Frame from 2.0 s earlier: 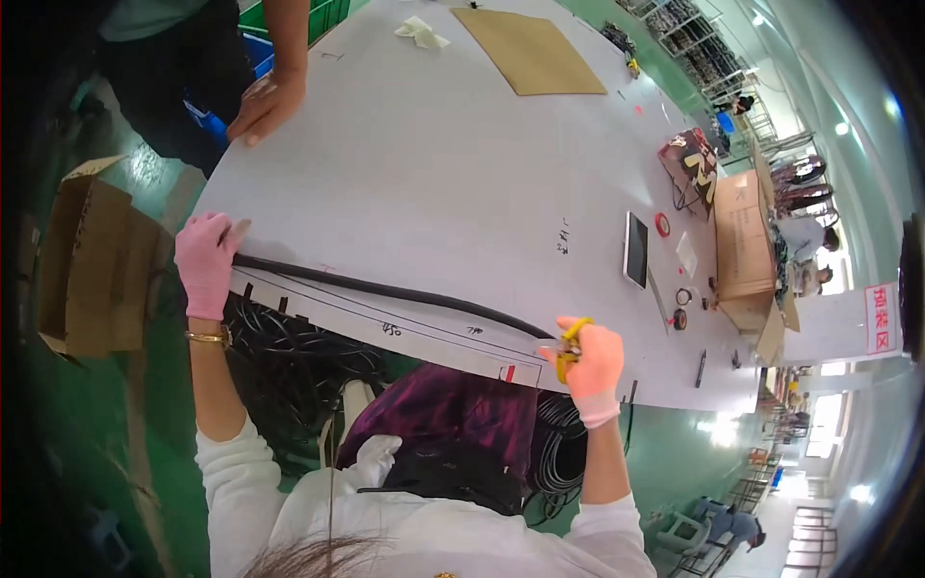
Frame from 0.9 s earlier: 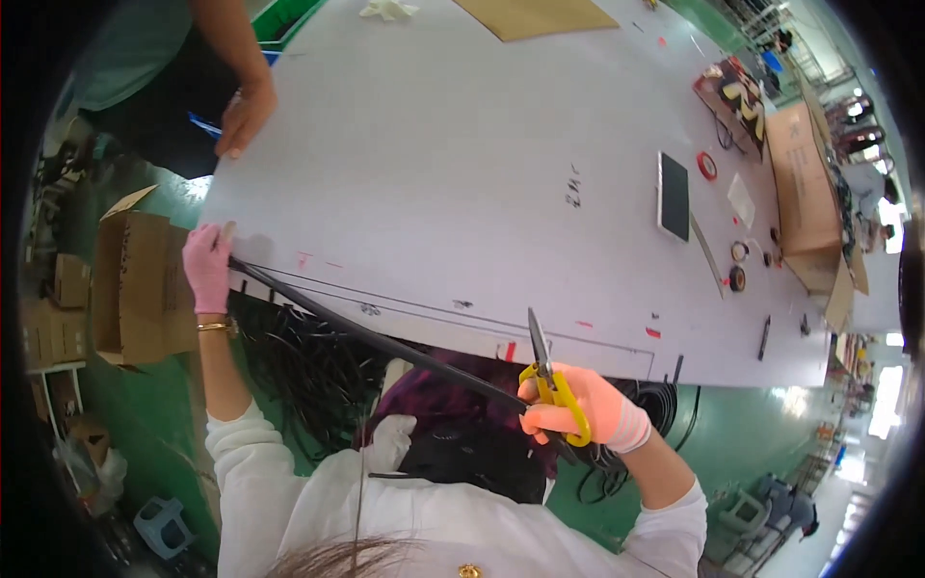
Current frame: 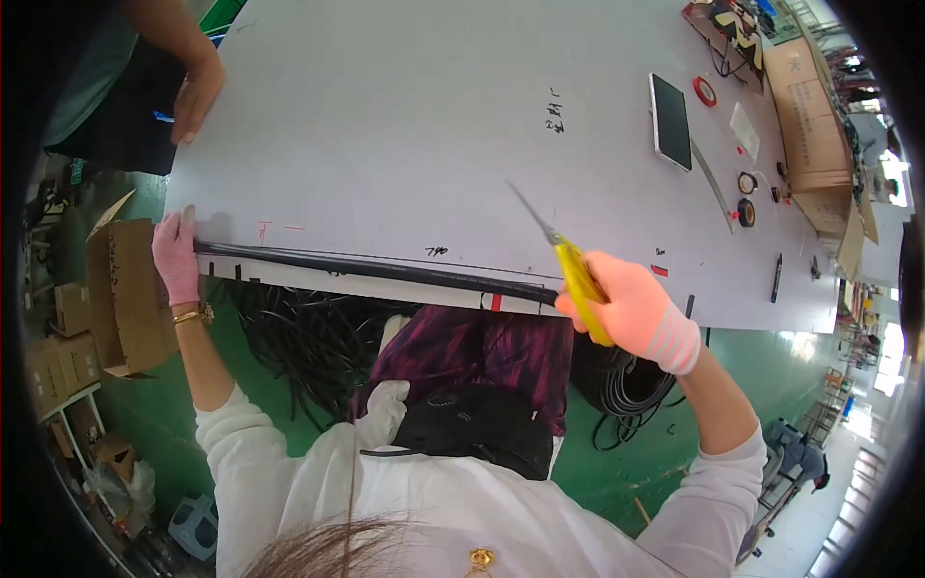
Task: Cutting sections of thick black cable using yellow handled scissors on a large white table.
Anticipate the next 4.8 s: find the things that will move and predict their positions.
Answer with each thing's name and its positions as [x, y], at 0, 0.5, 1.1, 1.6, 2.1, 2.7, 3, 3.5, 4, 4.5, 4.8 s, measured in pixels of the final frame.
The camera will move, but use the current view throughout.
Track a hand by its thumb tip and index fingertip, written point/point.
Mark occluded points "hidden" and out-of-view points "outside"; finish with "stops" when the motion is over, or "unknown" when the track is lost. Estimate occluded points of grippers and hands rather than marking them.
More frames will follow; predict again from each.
yellow-handled scissors: [567, 260] [542, 252] [556, 239] [554, 241] [550, 245] [547, 244] [539, 246] [535, 242] [535, 238] [551, 419] [523, 405]
thick black cable: [379, 270] [377, 262] [376, 245] [377, 254] [376, 258] [378, 256] [376, 257] [376, 278] [378, 281] [444, 330] [439, 358]
left hand: [191, 212]/[183, 227] [189, 210]/[182, 218] [188, 205]/[181, 211] [187, 204]/[181, 208] [187, 205]/[182, 210] [188, 204]/[182, 207] [186, 210]/[177, 206] [529, 281]/[526, 265] [521, 277]/[524, 259] [520, 337]/[515, 326] [524, 370]/[519, 356]
right hand: [565, 300]/[576, 288] [564, 279]/[578, 262] [563, 281]/[580, 258] [552, 277]/[577, 265] [555, 282]/[577, 263] [555, 280]/[578, 261] [552, 277]/[575, 262] [549, 270]/[562, 254] [546, 272]/[563, 254] [522, 447]/[526, 443] [505, 402]/[491, 407]

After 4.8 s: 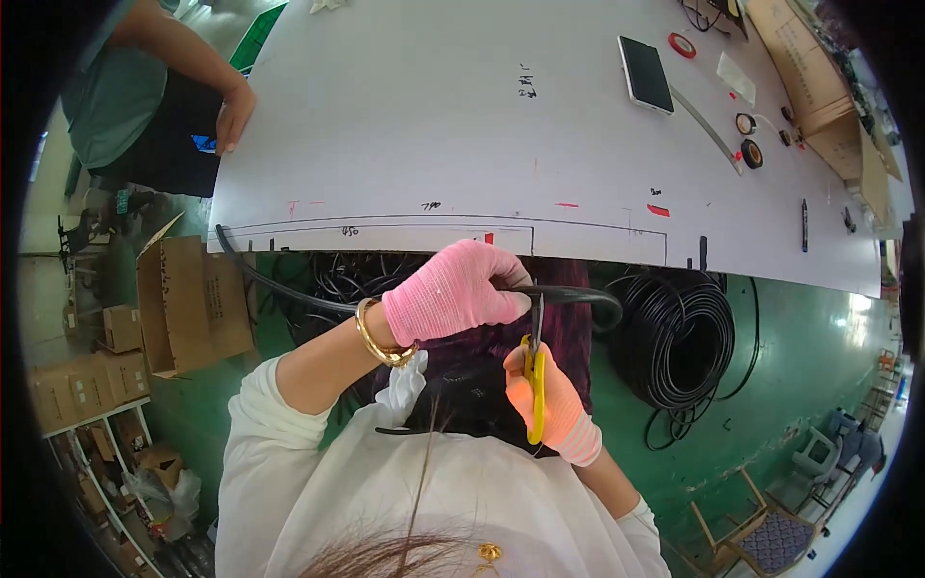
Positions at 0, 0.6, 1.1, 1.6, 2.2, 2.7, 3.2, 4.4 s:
yellow-handled scissors: [536, 364] [532, 359] [532, 369] [637, 402] [500, 318] [617, 273] [586, 264] [568, 237]
thick black cable: [434, 298] [433, 303] [562, 299] [569, 324] [449, 293] [350, 228] [373, 180] [354, 211]
left hand: [515, 306]/[513, 297] [518, 306]/[512, 304] [513, 315]/[551, 288] [508, 333]/[560, 323] [448, 318]/[458, 305] [234, 234]/[236, 241] [292, 191]/[288, 191] [271, 196]/[268, 217]
right hand: [514, 359]/[505, 369] [494, 376]/[511, 368] [498, 380]/[511, 382] [557, 392]/[585, 376] [474, 342]/[497, 325] [592, 281]/[599, 267] [570, 273]/[576, 263] [547, 249]/[558, 241]

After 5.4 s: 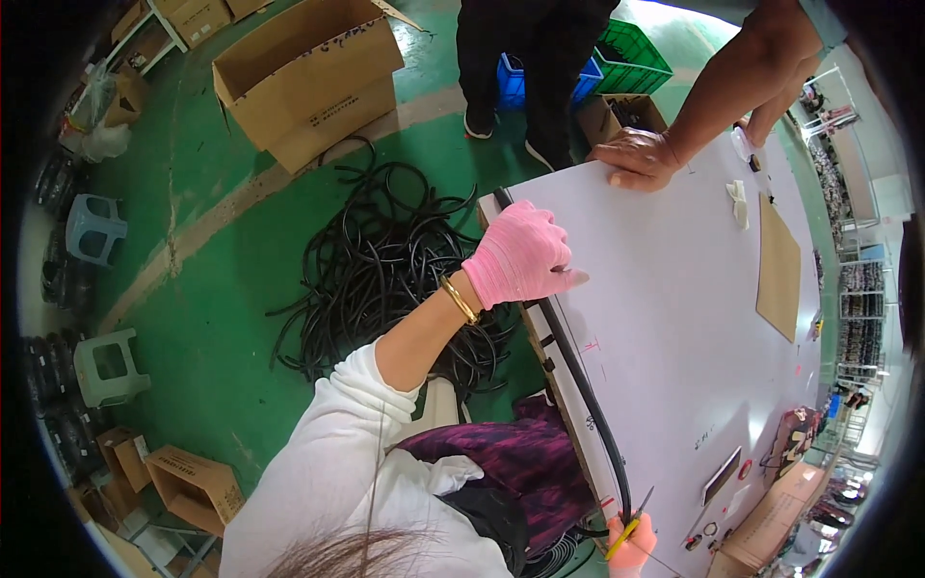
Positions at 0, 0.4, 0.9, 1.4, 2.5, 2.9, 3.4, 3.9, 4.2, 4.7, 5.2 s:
yellow-handled scissors: [630, 526] [628, 529] [632, 504] [633, 500] [621, 489] [624, 486] [620, 498] [530, 563] [530, 554] [531, 549] [533, 568]
thick black cable: [584, 387] [575, 409] [589, 423] [587, 424] [583, 444] [590, 452] [597, 453] [598, 536] [591, 545] [594, 552] [596, 568]
left hand: [576, 280]/[538, 270] [546, 248]/[571, 203] [530, 216]/[564, 192] [530, 212]/[561, 189] [597, 431]/[629, 418] [606, 499]/[617, 491] [603, 499]/[613, 487] [590, 536]/[588, 528] [584, 548]/[581, 541] [582, 546]/[587, 537] [587, 557]/[593, 561]
right hand: [618, 521]/[624, 519] [605, 537]/[610, 534] [620, 513]/[621, 522] [624, 505]/[620, 519] [618, 506]/[621, 508] [619, 500]/[622, 504] [616, 510]/[621, 511] [512, 563]/[513, 559] [514, 555]/[515, 537] [523, 546]/[515, 538] [521, 563]/[520, 565]

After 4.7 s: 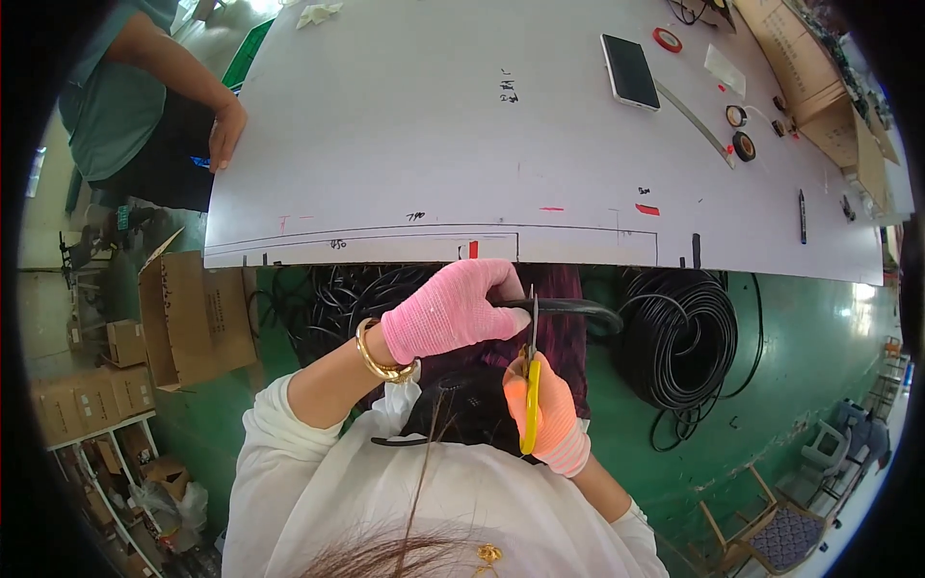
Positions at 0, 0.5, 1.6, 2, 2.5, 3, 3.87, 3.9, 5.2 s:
yellow-handled scissors: [532, 367] [548, 385] [505, 319] [575, 323] [552, 308] [532, 271] [524, 237] [525, 237] [564, 210]
thick black cable: [556, 305] [567, 320] [321, 301] [336, 265] [357, 213] [339, 237] [328, 234] [328, 234] [365, 242]
left hand: [509, 319]/[519, 303] [510, 327]/[556, 316] [204, 260]/[207, 262] [211, 237]/[228, 227] [289, 204]/[278, 203] [273, 212]/[268, 231] [260, 217]/[260, 234] [261, 217]/[260, 234] [246, 228]/[237, 228]
right hand: [501, 376]/[509, 374] [514, 394]/[529, 395] [493, 348]/[506, 315] [549, 339]/[560, 325] [538, 324]/[552, 303] [513, 280]/[529, 264] [514, 237]/[527, 235] [515, 237]/[528, 234] [548, 244]/[569, 243]

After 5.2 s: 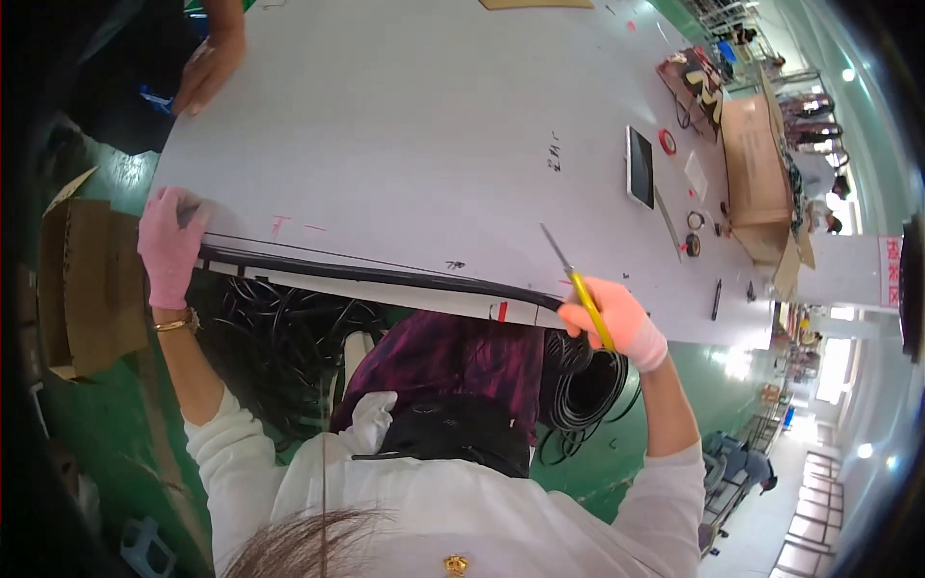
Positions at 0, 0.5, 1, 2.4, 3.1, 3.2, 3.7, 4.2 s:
yellow-handled scissors: [580, 288] [540, 279] [530, 275] [557, 404] [506, 400] [505, 399] [522, 404] [579, 415]
thick black cable: [383, 276] [385, 282] [386, 275] [533, 324] [559, 358] [559, 357] [568, 365] [566, 371]
left hand: [197, 207]/[186, 205] [192, 207]/[181, 209] [211, 205]/[204, 192] [518, 332]/[511, 321] [530, 371]/[522, 362] [531, 369]/[522, 361] [536, 372]/[567, 341] [530, 378]/[556, 366]
right hand: [563, 314]/[573, 313] [541, 298]/[560, 292] [539, 297]/[560, 291] [542, 416]/[537, 414] [481, 414]/[480, 412] [483, 410]/[480, 411] [502, 412]/[498, 422] [540, 409]/[553, 404]

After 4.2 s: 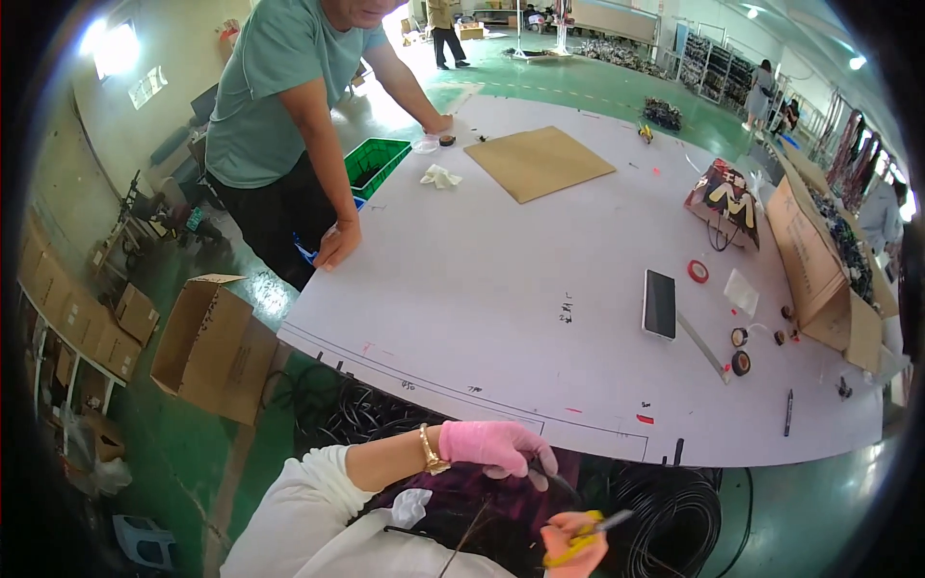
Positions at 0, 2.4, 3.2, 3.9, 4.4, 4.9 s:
yellow-handled scissors: [585, 536] hidden [469, 469] [559, 458] [541, 464] [583, 467]
thick black cable: [556, 481] [532, 411] [343, 400] [389, 428] [381, 394] [408, 412]
left hand: [517, 478]/[551, 478] [411, 234]/[417, 263] [238, 290]/[254, 325] [280, 348]/[301, 378] [255, 311]/[264, 339] [290, 334]/[296, 366]

